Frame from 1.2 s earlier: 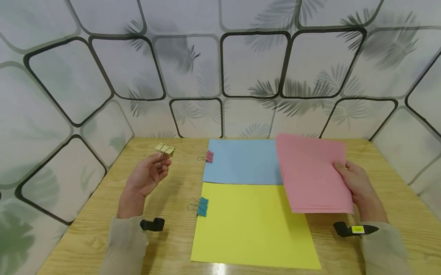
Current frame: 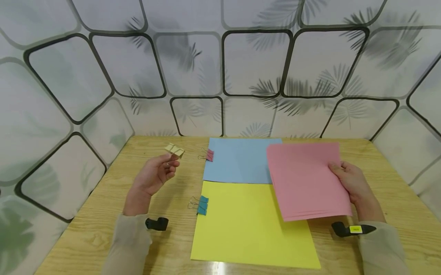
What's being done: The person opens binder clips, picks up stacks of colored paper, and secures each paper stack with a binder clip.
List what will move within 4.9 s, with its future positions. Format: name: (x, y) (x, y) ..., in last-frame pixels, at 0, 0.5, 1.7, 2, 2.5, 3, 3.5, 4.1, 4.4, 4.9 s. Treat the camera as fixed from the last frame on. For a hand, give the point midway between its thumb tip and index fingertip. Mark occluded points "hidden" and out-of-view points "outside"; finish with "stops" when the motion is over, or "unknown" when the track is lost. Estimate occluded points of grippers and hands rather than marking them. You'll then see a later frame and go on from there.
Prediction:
yellow binder clip: (174, 151) (179, 153) (179, 152) (179, 153) (185, 154) (191, 154) (201, 158) (208, 161) (215, 167) (226, 178)
pink paper stack: (309, 180) (309, 180) (307, 181) (308, 182) (306, 182) (306, 181) (302, 180) (291, 183) (286, 182) (281, 182)
left hand: (175, 156) (179, 158) (178, 158) (178, 157) (183, 160) (188, 161) (197, 164) (204, 169) (210, 175) (220, 185)
right hand: (328, 164) (328, 164) (326, 164) (325, 165) (325, 166) (324, 165) (320, 163) (309, 162) (305, 162) (300, 161)

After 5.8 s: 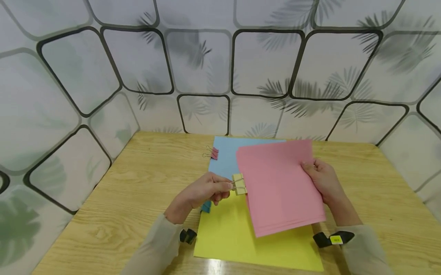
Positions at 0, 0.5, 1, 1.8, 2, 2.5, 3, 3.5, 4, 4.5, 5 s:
yellow binder clip: (240, 184) (238, 183) (239, 184) (240, 186) (240, 188) (237, 181) (234, 178) (233, 178) (234, 178) stops
pink paper stack: (281, 186) (279, 185) (274, 184) (273, 185) (272, 185) (269, 180) (268, 177) (268, 177) (270, 177) stops
left hand: (231, 191) (230, 189) (231, 190) (232, 192) (232, 194) (230, 185) (227, 183) (226, 182) (228, 182) stops
right hand: (300, 163) (299, 162) (294, 162) (292, 162) (292, 162) (284, 173) (285, 173) (285, 173) (288, 174) stops

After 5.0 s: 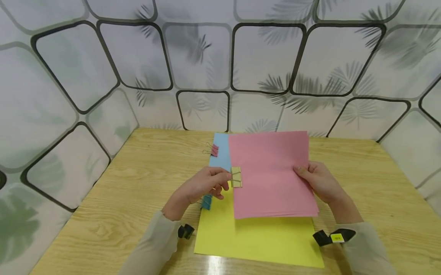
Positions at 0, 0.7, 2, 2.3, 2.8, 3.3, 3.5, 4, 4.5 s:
yellow binder clip: (236, 177) (236, 178) (236, 178) (236, 178) (237, 179) (239, 179) (242, 180) (253, 177) (274, 175)
pink paper stack: (273, 175) (271, 176) (272, 176) (271, 176) (272, 176) (273, 177) (275, 177) (287, 175) (306, 173)
left hand: (231, 180) (232, 181) (231, 180) (232, 181) (232, 181) (234, 182) (237, 182) (250, 180) (269, 176)
right hand: (291, 169) (288, 170) (288, 169) (288, 169) (288, 170) (289, 169) (292, 170) (304, 165) (325, 164)

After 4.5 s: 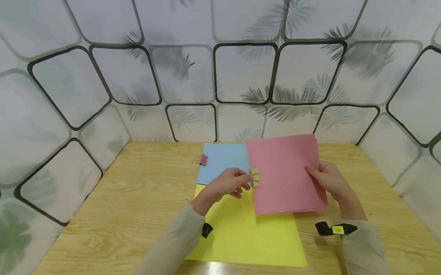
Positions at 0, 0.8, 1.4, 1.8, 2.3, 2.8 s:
yellow binder clip: (256, 178) (289, 180) (307, 182) (312, 182) (315, 187) (316, 188)
pink paper stack: (286, 175) (317, 177) (335, 178) (336, 179) (338, 185) (339, 188)
left hand: (252, 179) (285, 181) (298, 184) (302, 183) (306, 185) (307, 185)
right hand: (304, 166) (337, 168) (357, 173) (363, 174) (362, 178) (361, 179)

